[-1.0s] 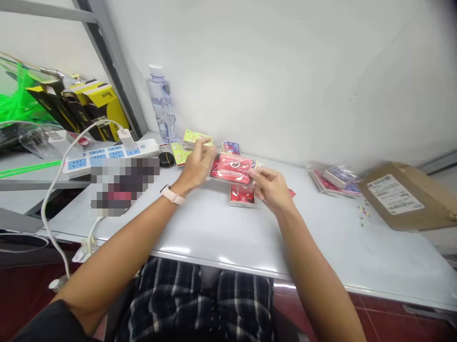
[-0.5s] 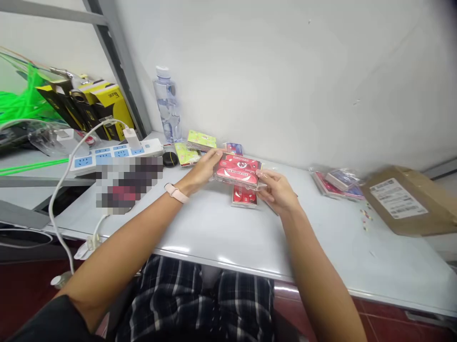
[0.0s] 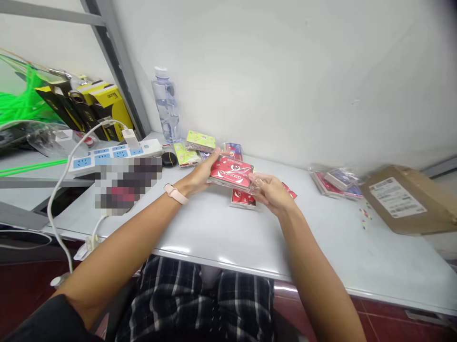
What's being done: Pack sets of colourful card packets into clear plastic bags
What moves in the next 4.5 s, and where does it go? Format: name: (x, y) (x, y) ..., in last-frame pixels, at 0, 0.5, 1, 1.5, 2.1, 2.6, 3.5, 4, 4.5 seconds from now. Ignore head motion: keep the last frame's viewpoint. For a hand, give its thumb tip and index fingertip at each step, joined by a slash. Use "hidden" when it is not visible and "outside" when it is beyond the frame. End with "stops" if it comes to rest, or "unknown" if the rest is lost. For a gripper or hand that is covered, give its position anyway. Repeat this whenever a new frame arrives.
clear bag of assorted cards: (232, 173) (233, 174) (232, 173) (231, 175) (234, 185) (234, 186) (232, 184) (232, 184) (231, 179)
red card packet: (290, 192) (290, 192) (290, 192) (290, 192) (290, 192) (290, 192) (290, 192) (281, 191) (269, 169)
left hand: (223, 146)/(234, 154) (220, 146)/(233, 154) (220, 146)/(233, 152) (224, 149)/(232, 150) (243, 205)/(245, 173) (245, 203)/(246, 181) (240, 198)/(241, 175) (240, 198)/(240, 174) (238, 191)/(236, 169)

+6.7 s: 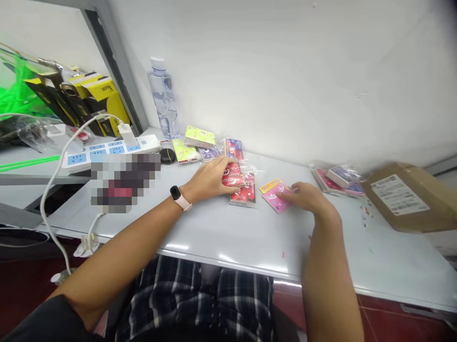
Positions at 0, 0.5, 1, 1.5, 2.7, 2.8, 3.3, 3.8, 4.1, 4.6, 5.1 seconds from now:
pink card packet: (278, 198) (284, 194) (284, 163) (267, 170) (236, 175) (236, 175) (235, 175) (234, 174) (234, 172) (235, 172) hidden
lime green card packet: hidden (274, 198) (274, 198) (274, 198) (274, 198) (274, 197) (279, 195) (278, 161) (265, 167) (264, 170) (234, 176)
right hand: (278, 192)/(289, 191) (286, 189)/(298, 190) (290, 164)/(302, 167) (272, 169)/(285, 171) (275, 178)/(281, 180) (274, 188)/(286, 187) (284, 186)/(291, 187) (293, 162)/(298, 167) (280, 166)/(286, 170) (280, 168)/(288, 172) (262, 170)/(254, 177)

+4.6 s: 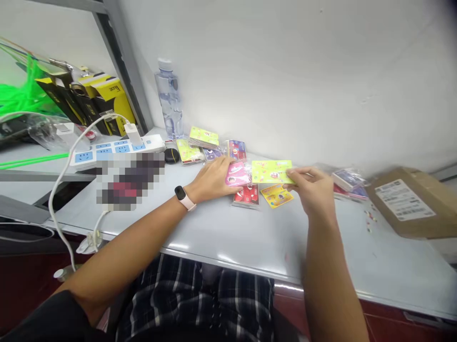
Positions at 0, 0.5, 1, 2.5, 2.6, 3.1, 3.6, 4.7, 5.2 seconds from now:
lime green card packet: (271, 172) (239, 177) (239, 177) (236, 172) (237, 173) (237, 174) hidden hidden hidden
yellow card packet: (277, 197) (277, 197) (276, 196) (271, 168) (269, 168) (265, 167) (238, 177) (237, 168) (240, 177)
left hand: (242, 188)/(238, 164) (244, 190)/(243, 167) (244, 192)/(241, 167) (244, 188)/(234, 165) (244, 189)/(235, 165) (244, 191)/(238, 165) (243, 190)/(239, 168) (249, 183)/(240, 157) (246, 169)/(242, 156)
right hand: (284, 170)/(291, 174) (265, 172)/(257, 178) (277, 195)/(289, 197) (282, 171)/(293, 172) (281, 170)/(291, 172) (280, 168)/(287, 169) (251, 177)/(244, 181) (253, 176)/(259, 164) (257, 174)/(257, 163)

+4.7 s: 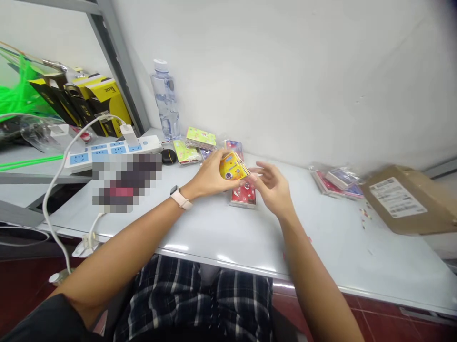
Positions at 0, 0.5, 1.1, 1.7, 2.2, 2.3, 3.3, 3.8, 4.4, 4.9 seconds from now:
clear bag of assorted cards: (233, 168) (233, 177) (228, 179) (232, 189) (233, 191) (232, 191) (238, 193) (233, 236) (236, 195) (216, 176)
yellow card packet: (233, 168) (233, 177) (228, 180) (232, 189) (233, 191) (232, 191) (238, 193) (233, 238) (236, 196) (216, 176)
left hand: (246, 183)/(236, 157) (242, 169)/(238, 156) (235, 168)/(234, 161) (238, 167)/(237, 166) (235, 166)/(234, 178) (240, 173)/(234, 177) (232, 179)/(242, 163) (216, 230)/(229, 212) (229, 178)/(234, 178) (217, 162)/(215, 162)
right hand: (249, 176)/(256, 164) (253, 174)/(253, 163) (245, 174)/(243, 170) (255, 172)/(250, 169) (257, 178)/(247, 179) (248, 180)/(246, 178) (252, 186)/(251, 177) (261, 255)/(258, 222) (255, 189)/(254, 189) (246, 187)/(255, 176)

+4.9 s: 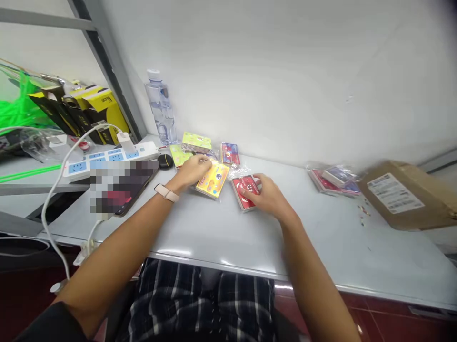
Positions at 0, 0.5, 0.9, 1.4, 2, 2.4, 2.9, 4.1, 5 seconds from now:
clear bag of assorted cards: (212, 180) (214, 180) (215, 181) (227, 173) (250, 153) stops
bagged pack of red cards: (246, 191) (260, 188) (251, 171) (249, 166) stops
yellow card packet: (212, 180) (214, 180) (216, 181) (228, 173) (251, 153) stops
purple-topped stack of cards: (338, 176) (338, 176) (338, 176) (338, 176) (338, 176) (338, 176) (336, 172) (222, 182) (227, 180)
clear plastic bag: (341, 174) (341, 174) (341, 174) (341, 174) (341, 174) (341, 174) (339, 170) (223, 177) (228, 177)
right hand: (241, 189)/(250, 178) (257, 186)/(267, 181) (258, 176)/(266, 172) (259, 172)/(261, 169) (253, 167)/(250, 171) (271, 166)/(273, 166) (328, 172)/(323, 173) (242, 163)/(244, 170) (237, 177)/(236, 183)

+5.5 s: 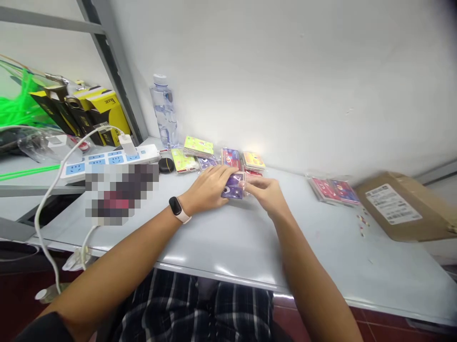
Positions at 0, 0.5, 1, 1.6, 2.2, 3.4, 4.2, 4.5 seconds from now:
purple-topped stack of cards: (233, 186) (272, 171) (235, 208) (228, 214) stops
clear plastic bag: (233, 185) (229, 172) (224, 165) (230, 180) (230, 180) (233, 174) (237, 168) (236, 168)
left hand: (227, 194)/(239, 173) (223, 188)/(227, 162) (217, 177)/(214, 156) (223, 189)/(229, 165) (222, 188)/(226, 167) (223, 180)/(216, 143) (238, 180)/(225, 136) (241, 178)/(231, 151)
right hand: (239, 182)/(241, 186) (290, 167)/(289, 172) (244, 194)/(249, 204) (246, 175)/(245, 176) (244, 178)/(250, 179) (245, 181)/(248, 179) (243, 179)/(245, 178) (241, 182)/(246, 179)

